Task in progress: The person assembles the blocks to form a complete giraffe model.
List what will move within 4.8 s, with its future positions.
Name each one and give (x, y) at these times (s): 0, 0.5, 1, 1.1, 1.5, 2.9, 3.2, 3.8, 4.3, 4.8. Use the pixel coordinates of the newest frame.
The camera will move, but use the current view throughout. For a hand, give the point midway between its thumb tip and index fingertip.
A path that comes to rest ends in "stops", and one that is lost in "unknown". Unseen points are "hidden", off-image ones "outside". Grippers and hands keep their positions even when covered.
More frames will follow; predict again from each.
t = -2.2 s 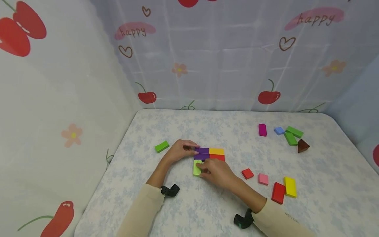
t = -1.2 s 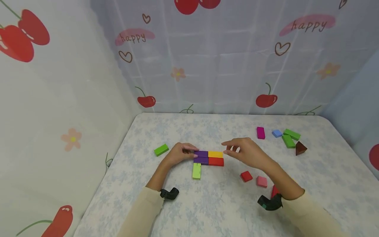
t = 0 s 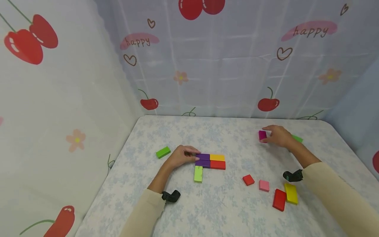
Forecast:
magenta rectangular block: (262, 136) (262, 136) (258, 136) (256, 136) (248, 141) (226, 184) (225, 184) (223, 181) (222, 177) (222, 176)
right hand: (264, 135) (264, 138) (260, 138) (259, 138) (251, 144) (227, 188) (228, 189) (226, 196) (225, 191) (224, 190)

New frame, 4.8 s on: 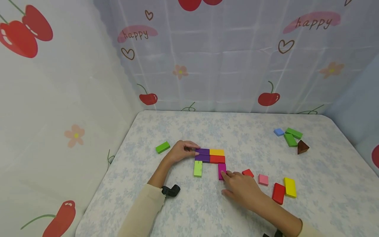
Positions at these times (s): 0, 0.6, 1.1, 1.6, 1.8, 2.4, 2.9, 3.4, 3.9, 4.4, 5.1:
small red square block: (248, 173) (248, 173) (248, 173) (248, 173) (248, 175) (246, 175) (234, 177) (212, 191) (207, 190) (207, 189) (198, 182)
right hand: (224, 185) (223, 185) (228, 180) (247, 174) (248, 177) (247, 177) (235, 180) (214, 194) (207, 192) (212, 199) (203, 192)

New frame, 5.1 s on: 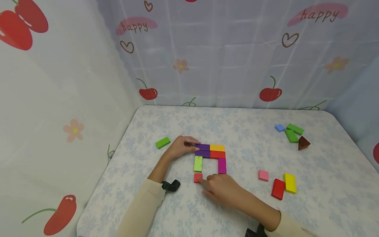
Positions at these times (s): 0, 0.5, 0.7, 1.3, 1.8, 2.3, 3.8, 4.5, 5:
pink square block: (264, 175) (264, 175) (264, 175) (264, 175) (264, 175) (263, 176) (233, 184) (226, 182) (224, 180)
right hand: (203, 188) (200, 184) (201, 184) (232, 174) (259, 170) (268, 179) (236, 186) (232, 184) (230, 183)

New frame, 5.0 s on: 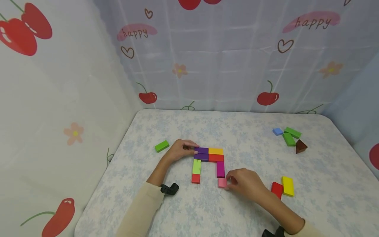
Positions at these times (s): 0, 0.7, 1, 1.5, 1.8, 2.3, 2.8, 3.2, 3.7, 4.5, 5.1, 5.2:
yellow rectangular block: (288, 184) (288, 184) (288, 184) (288, 184) (288, 184) (288, 184) (288, 184) (288, 185) (288, 186) (287, 179) (256, 161) (248, 157)
right hand: (228, 186) (227, 185) (223, 182) (219, 187) (223, 184) (251, 178) (277, 181) (287, 188) (290, 189) (289, 182) (257, 165) (251, 161)

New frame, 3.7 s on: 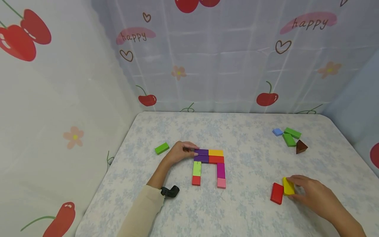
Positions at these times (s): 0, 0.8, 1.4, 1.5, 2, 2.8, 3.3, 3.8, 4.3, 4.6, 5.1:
yellow rectangular block: (288, 186) (287, 180) (255, 162) (248, 158) (235, 152) (229, 151) stops
right hand: (290, 190) (290, 182) (257, 166) (250, 162) (237, 155) (232, 154) (231, 154) (229, 154) (236, 151) (249, 162) (264, 179)

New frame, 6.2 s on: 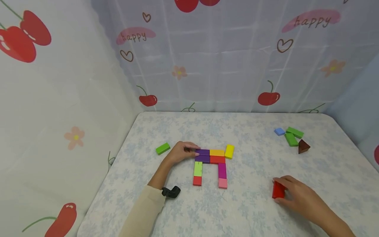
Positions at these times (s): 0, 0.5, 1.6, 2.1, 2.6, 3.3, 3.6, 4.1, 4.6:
red rectangular block: (278, 190) (267, 178) (245, 142) (243, 141) (244, 142) (237, 141) stops
right hand: (274, 191) (265, 179) (244, 143) (243, 142) (249, 139) (242, 139) (239, 139) stops

